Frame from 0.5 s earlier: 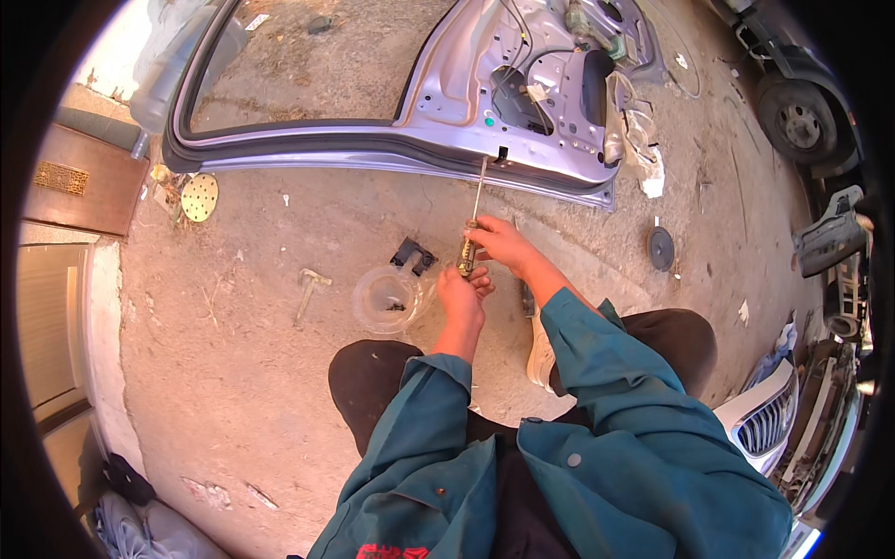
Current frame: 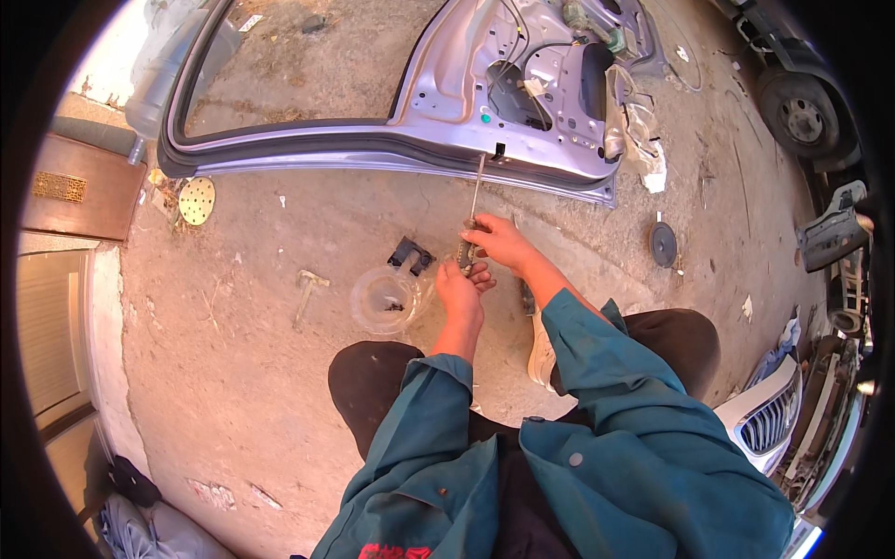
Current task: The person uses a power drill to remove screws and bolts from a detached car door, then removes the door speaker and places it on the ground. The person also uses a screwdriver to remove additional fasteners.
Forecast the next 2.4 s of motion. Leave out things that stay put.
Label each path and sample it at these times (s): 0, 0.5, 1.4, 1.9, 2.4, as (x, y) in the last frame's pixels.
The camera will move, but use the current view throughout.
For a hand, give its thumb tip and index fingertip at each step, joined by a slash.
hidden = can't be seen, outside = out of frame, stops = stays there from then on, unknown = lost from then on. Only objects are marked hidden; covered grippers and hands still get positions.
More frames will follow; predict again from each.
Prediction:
right hand: (459, 236)/(462, 230) (461, 237)/(464, 228) (463, 230)/(462, 227) (462, 222)/(462, 226) (468, 198)/(467, 207)

